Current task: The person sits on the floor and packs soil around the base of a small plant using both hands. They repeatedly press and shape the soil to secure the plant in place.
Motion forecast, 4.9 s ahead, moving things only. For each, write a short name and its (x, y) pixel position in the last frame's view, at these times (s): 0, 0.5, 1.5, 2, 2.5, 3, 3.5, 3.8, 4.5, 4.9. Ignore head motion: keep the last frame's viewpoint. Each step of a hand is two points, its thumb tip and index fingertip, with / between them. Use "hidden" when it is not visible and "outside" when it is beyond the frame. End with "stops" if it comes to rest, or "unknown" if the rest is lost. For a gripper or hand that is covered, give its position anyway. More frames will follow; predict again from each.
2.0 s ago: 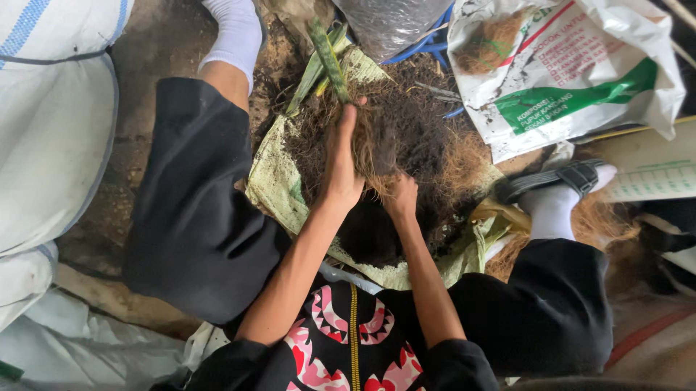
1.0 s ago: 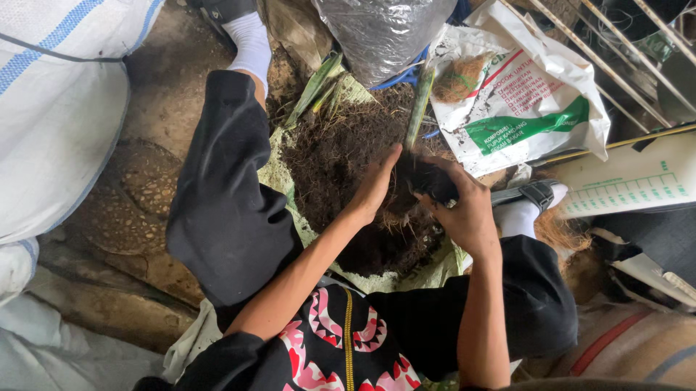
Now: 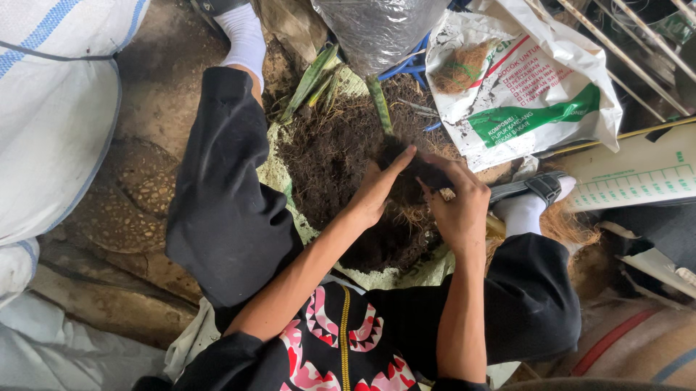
small snake plant with fibrous soil root ball: (396, 161) (385, 156) (350, 138) (368, 139) (414, 166) (404, 157) (398, 163) (390, 169) (346, 149) (360, 146)
left hand: (409, 155)/(408, 159) (385, 146)/(373, 142) (363, 126)/(351, 125) (360, 128)/(360, 130) (405, 151)/(420, 170) (384, 146)/(388, 134) (417, 164)/(410, 152) (409, 170)/(400, 174) (349, 129)/(351, 129) (362, 134)/(367, 126)
right hand: (424, 184)/(425, 157) (411, 178)/(412, 161) (397, 212)/(405, 204) (436, 212)/(439, 207) (425, 177)/(433, 144) (458, 156)/(430, 130) (443, 154)/(406, 144) (438, 152)/(412, 138) (335, 229)/(347, 202) (360, 231)/(361, 209)

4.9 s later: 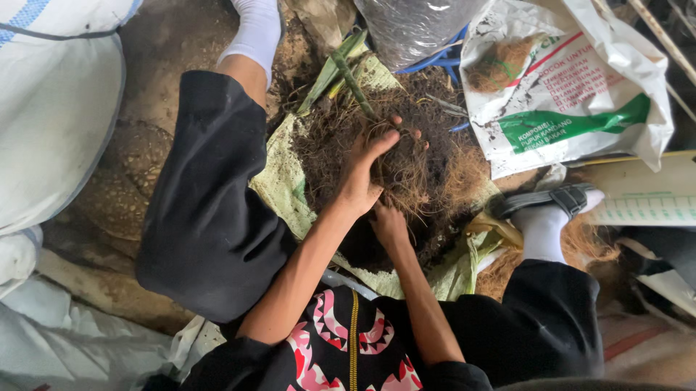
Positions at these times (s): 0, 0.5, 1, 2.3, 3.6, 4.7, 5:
small snake plant with fibrous soil root ball: (389, 150) (425, 179) (433, 190) (438, 189) (436, 172) (387, 144) (366, 150)
left hand: (393, 139)/(399, 126) (435, 156)/(436, 163) (447, 178)/(453, 174) (436, 172)/(440, 174) (454, 185)/(450, 170) (415, 159)/(401, 137) (374, 142)/(356, 117)
right hand: (373, 225)/(376, 201) (454, 210)/(477, 175) (459, 215)/(464, 187) (487, 197)/(502, 179) (475, 187)/(459, 157) (467, 170)/(451, 142) (378, 171)/(397, 148)

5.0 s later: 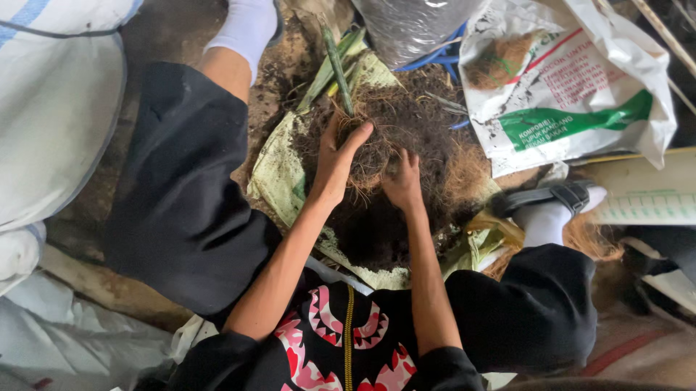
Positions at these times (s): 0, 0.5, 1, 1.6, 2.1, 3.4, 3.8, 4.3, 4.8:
small snake plant with fibrous soil root ball: (361, 139) (364, 135) (408, 160) (431, 177) (434, 170) (412, 162) (419, 176) (429, 185) (434, 186)
left hand: (367, 131)/(351, 106) (369, 126)/(370, 118) (396, 138)/(402, 128) (447, 175)/(439, 173) (452, 200)/(445, 159) (423, 165)/(412, 139) (412, 158)/(427, 158) (440, 194)/(443, 186) (443, 201)/(439, 192)
right hand: (374, 162)/(394, 140) (366, 189)/(363, 183) (455, 181)/(465, 166) (448, 213)/(459, 186) (479, 202)/(482, 179) (448, 203)/(454, 191) (462, 211)/(464, 187) (462, 195)/(462, 165) (483, 203)/(464, 170)

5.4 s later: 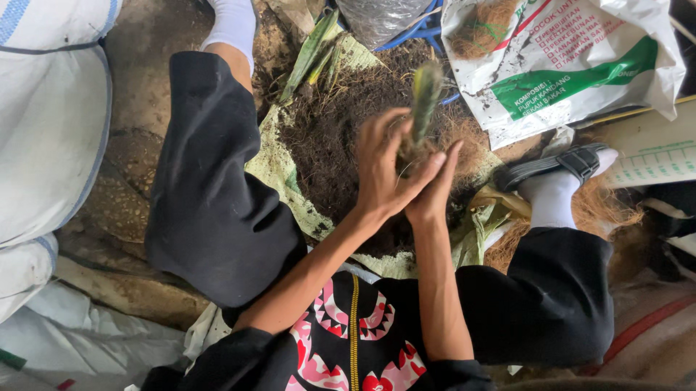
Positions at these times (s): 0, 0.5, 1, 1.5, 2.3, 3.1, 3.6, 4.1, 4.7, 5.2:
small snake plant with fibrous soil root ball: (413, 154) (410, 165) (394, 163) (353, 127) (378, 134) (413, 167) (409, 156) (403, 144) (409, 151) (400, 143)
left hand: (434, 161)/(413, 128) (428, 159)/(416, 162) (414, 158)/(403, 159) (384, 130)/(355, 105) (389, 137)/(386, 116) (397, 149)/(421, 159) (429, 162)/(424, 151) (421, 154)/(414, 141) (411, 142)/(420, 144) (389, 142)/(372, 132)
right hand: (465, 142)/(409, 136) (446, 161)/(419, 144) (423, 156)/(419, 144) (422, 137)/(420, 122) (375, 210)/(382, 186) (431, 198)/(432, 165) (434, 191)/(437, 163) (424, 199)/(430, 170) (435, 182)/(453, 158) (421, 171)/(434, 138)

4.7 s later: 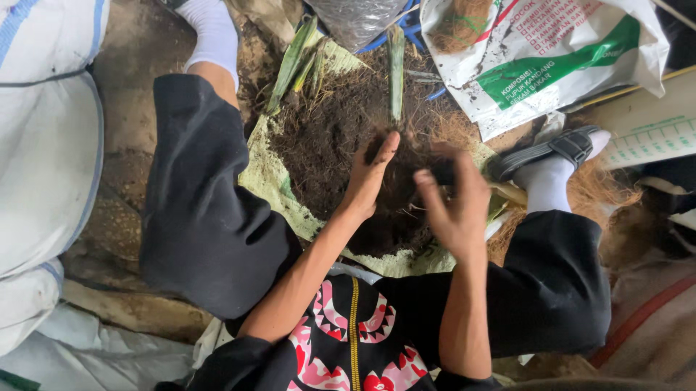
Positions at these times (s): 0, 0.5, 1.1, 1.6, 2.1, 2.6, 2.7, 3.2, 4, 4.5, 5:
small snake plant with fibrous soil root ball: (394, 147) (384, 140) (395, 166) (399, 166) (403, 158) (337, 134) (332, 133) (345, 142) (420, 151) (411, 154) (395, 156)
left hand: (395, 138)/(405, 140) (374, 140)/(358, 131) (427, 166)/(419, 163) (424, 161)/(415, 158) (428, 169)/(411, 152) (354, 140)/(345, 122) (349, 138)/(340, 120) (349, 137)/(355, 123) (416, 134)/(431, 135) (399, 131)/(410, 145) (413, 160)/(411, 154)
right hand: (419, 175)/(435, 150) (406, 165)/(416, 132) (446, 169)/(400, 159) (446, 167)/(402, 146) (441, 167)/(408, 136) (386, 159)/(415, 137) (369, 174)/(398, 143) (359, 232)/(352, 206) (429, 161)/(444, 144) (454, 154)/(431, 146) (428, 152)/(426, 145)

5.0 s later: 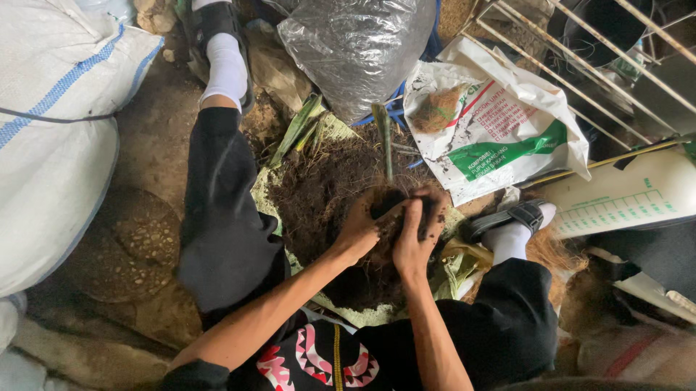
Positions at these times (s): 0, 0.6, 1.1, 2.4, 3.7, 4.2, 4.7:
small snake plant with fibrous soil root ball: (389, 204) (378, 198) (384, 208) (368, 195) (394, 199) (392, 210) (400, 207)
left hand: (403, 209)/(401, 205) (375, 180)/(381, 190) (388, 192)/(396, 192) (379, 185)/(382, 191) (417, 200)/(400, 182) (419, 219)/(406, 213) (427, 224)/(412, 199)
right hand: (417, 200)/(415, 196) (379, 217)/(392, 202) (407, 210)/(405, 200) (387, 218)/(401, 183) (434, 192)/(401, 192) (423, 209)/(426, 195) (442, 201)/(393, 175)

